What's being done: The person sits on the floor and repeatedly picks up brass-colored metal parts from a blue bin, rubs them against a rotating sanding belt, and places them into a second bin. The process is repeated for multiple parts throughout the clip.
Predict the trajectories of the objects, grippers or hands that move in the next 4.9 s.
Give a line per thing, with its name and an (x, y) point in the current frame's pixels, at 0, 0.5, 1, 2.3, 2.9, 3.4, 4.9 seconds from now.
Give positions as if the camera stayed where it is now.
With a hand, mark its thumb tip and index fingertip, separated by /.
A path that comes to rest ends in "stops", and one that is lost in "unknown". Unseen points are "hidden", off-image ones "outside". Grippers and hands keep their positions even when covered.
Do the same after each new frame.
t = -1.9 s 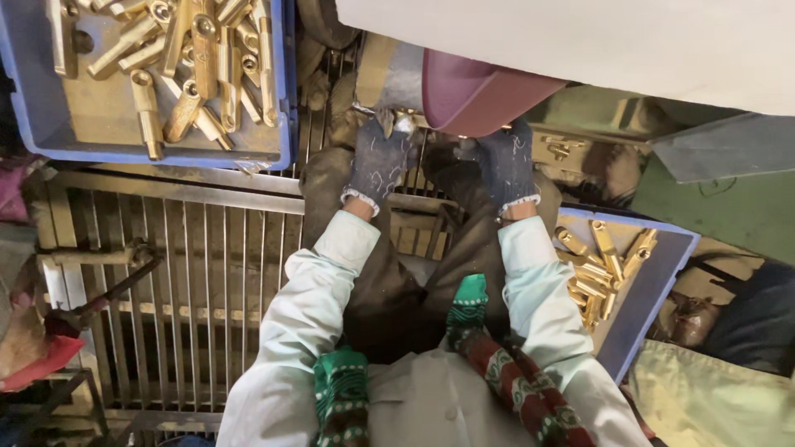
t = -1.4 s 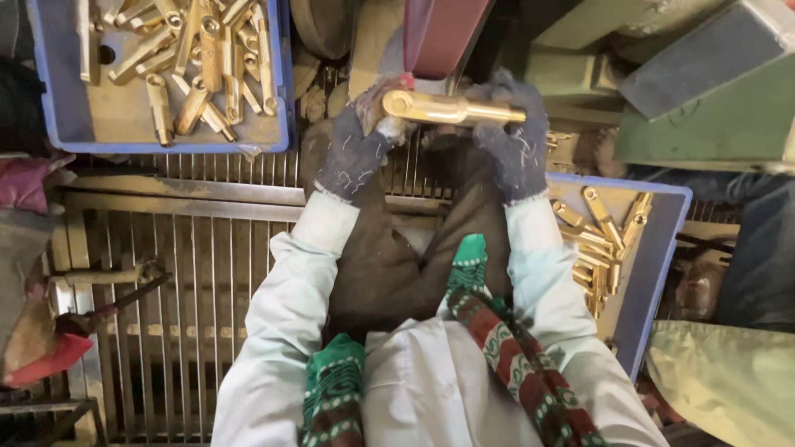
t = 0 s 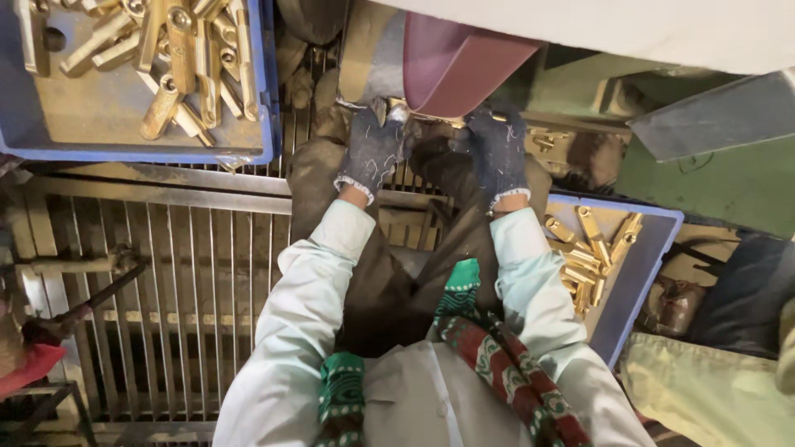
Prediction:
brass handle part: (445, 119) (430, 117) (429, 153) (414, 169) (422, 137) (407, 132) (462, 156)
left hand: (408, 110)/(402, 121) (391, 112)/(382, 112) (401, 160)/(404, 115) (410, 177)/(412, 140) (412, 104)/(418, 99) (386, 114)/(393, 106) (431, 152)/(433, 118)
right hand: (470, 115)/(478, 99) (458, 111)/(469, 91) (428, 192)/(446, 139) (403, 214)/(420, 171) (396, 185)/(400, 166) (401, 168)/(393, 156) (482, 198)/(494, 152)

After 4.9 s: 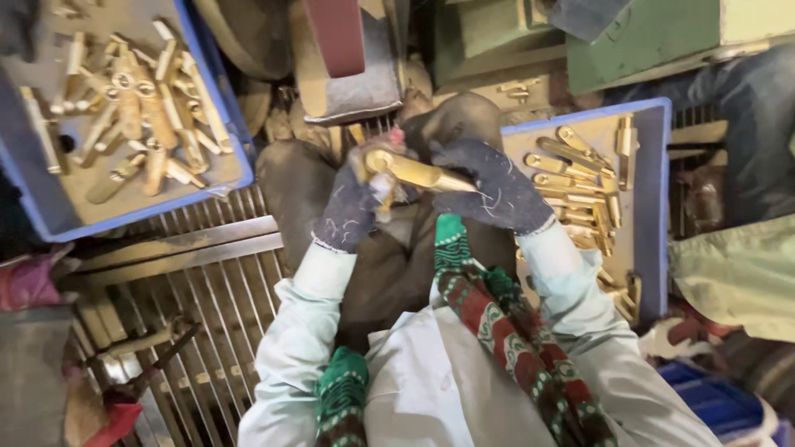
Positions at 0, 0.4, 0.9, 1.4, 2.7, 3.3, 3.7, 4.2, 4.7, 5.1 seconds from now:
brass handle part: (420, 173) (381, 140) (388, 131) (372, 143) (342, 123) (375, 104) (391, 123) (393, 123) (402, 114) (414, 104)
left hand: (385, 175)/(386, 142) (340, 162)/(338, 133) (354, 141)/(344, 143) (332, 160)/(324, 128) (303, 103)/(292, 82) (331, 122)/(326, 111) (352, 125)/(348, 133) (355, 133)/(349, 125) (362, 134)/(363, 101) (378, 107)/(370, 104)
right hand: (450, 209)/(451, 163) (413, 139)/(409, 113) (416, 121)/(420, 104) (403, 158)/(405, 127) (357, 162)/(367, 141) (405, 107)/(410, 83) (414, 111)/(423, 92) (416, 117)/(423, 95) (432, 122)/(439, 88) (442, 101)/(449, 81)

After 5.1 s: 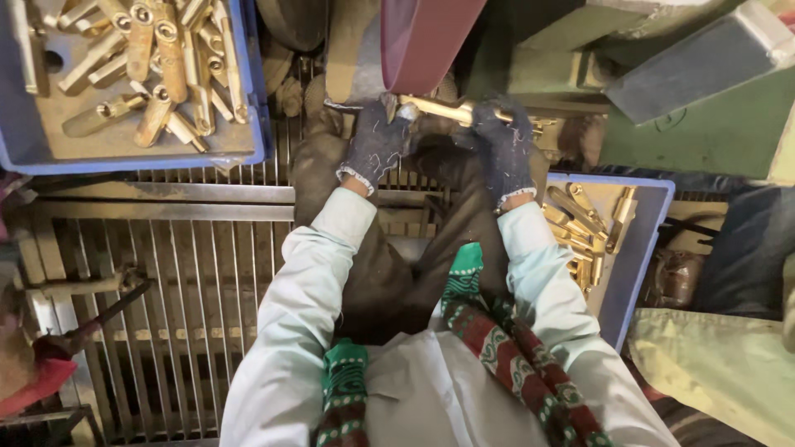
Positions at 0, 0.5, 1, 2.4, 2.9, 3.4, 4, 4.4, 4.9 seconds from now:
brass handle part: (450, 112) (448, 121) (435, 123) (403, 166) (421, 169) (417, 177) (422, 157) (385, 195) (224, 80)
left hand: (412, 108)/(403, 104) (406, 119)/(403, 119) (389, 131)/(372, 131) (390, 130)/(393, 131) (409, 153)/(406, 136) (411, 158)/(424, 134) (409, 141)/(407, 129) (352, 165)/(364, 149) (216, 128)/(215, 110)
right hand: (481, 114)/(488, 96) (472, 126)/(484, 101) (464, 127)/(485, 99) (399, 200)/(390, 186) (417, 209)/(409, 187) (406, 229)/(409, 191) (413, 185)/(408, 178) (393, 245)/(405, 197) (548, 221)/(561, 199)

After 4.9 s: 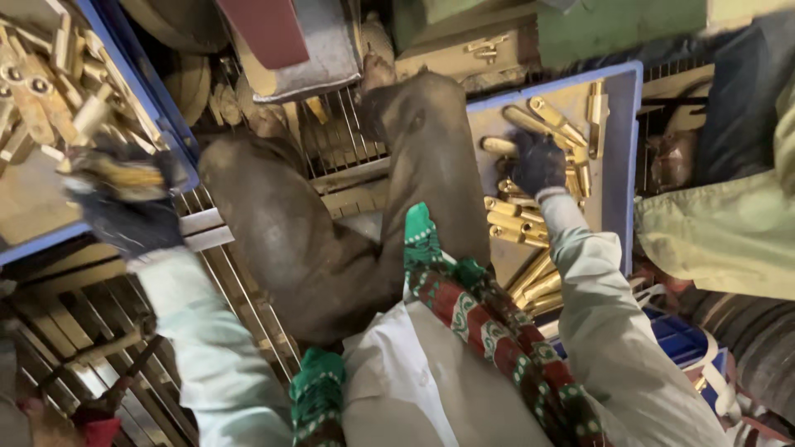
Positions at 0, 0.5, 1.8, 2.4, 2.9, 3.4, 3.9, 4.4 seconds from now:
brass handle part: (91, 117) (105, 154) stops
brass handle part: hidden (520, 153) (324, 90) (308, 119) (282, 77) (291, 93) (315, 114) (330, 79)
left hand: (98, 170)/(97, 150) (257, 163)/(263, 136) (287, 113)/(281, 113) (261, 131)/(246, 94) (243, 55)/(234, 51) (254, 64)/(236, 72) (256, 135)/(249, 89) (288, 102)/(286, 109)
right hand: (503, 157)/(510, 131) (525, 149)/(506, 151) (349, 73)/(351, 52) (338, 136)/(334, 96) (304, 121)/(307, 114) (308, 132)/(310, 114) (346, 108)/(350, 82) (355, 71)/(360, 51)

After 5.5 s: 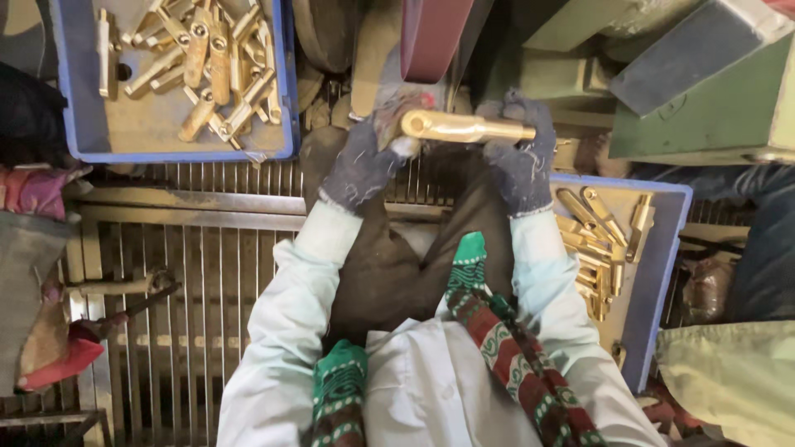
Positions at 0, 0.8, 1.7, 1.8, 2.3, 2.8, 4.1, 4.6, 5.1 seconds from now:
brass handle part: (466, 128) (467, 113) (456, 119) (450, 108) (433, 142) (424, 142) (428, 141) (442, 122) (260, 101)
left hand: (417, 137)/(418, 97) (423, 111)/(418, 113) (409, 115)/(397, 113) (409, 110)/(396, 104) (412, 142)/(415, 103) (410, 114)/(409, 107) (416, 120)/(421, 106) (425, 121)/(431, 114) (196, 94)/(208, 73)
right hand: (485, 141)/(508, 96) (491, 115)/(500, 99) (476, 112)/(491, 92) (476, 107)/(487, 88) (426, 188)/(439, 141) (410, 181)/(408, 162) (397, 193)/(415, 153) (426, 139)/(419, 140) (495, 162)/(519, 146)

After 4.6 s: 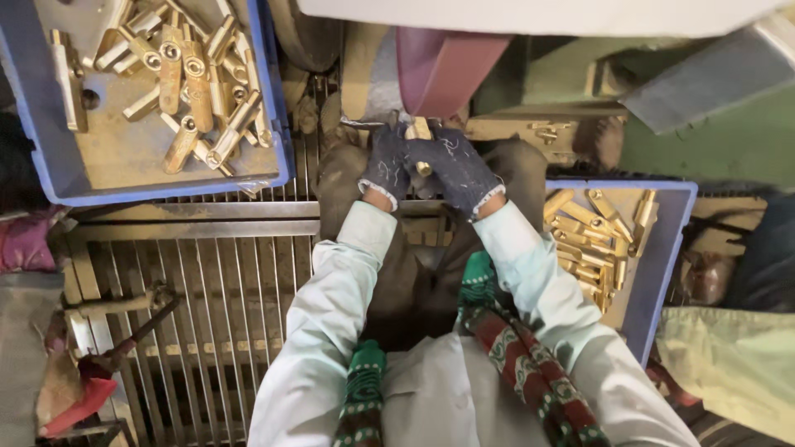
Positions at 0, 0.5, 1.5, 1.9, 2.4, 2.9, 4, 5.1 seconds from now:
brass handle part: (421, 137) (226, 141) (140, 140) stops
brass handle part: hidden hidden (437, 203) (406, 130) (420, 119) (419, 116) (380, 124) (409, 98)
left hand: (409, 126)/(414, 118) (169, 126)/(180, 102) (403, 203)/(410, 163) (366, 152)/(365, 128) (382, 130)/(375, 126) (377, 125)/(371, 98) (352, 87)/(323, 85) (360, 107)/(347, 105)
right hand: (408, 151)/(402, 151) (483, 164)/(505, 146) (455, 229)/(462, 186) (436, 138)/(442, 109) (450, 114)/(458, 98) (445, 133)/(451, 103) (386, 160)/(388, 150) (434, 94)/(440, 72)

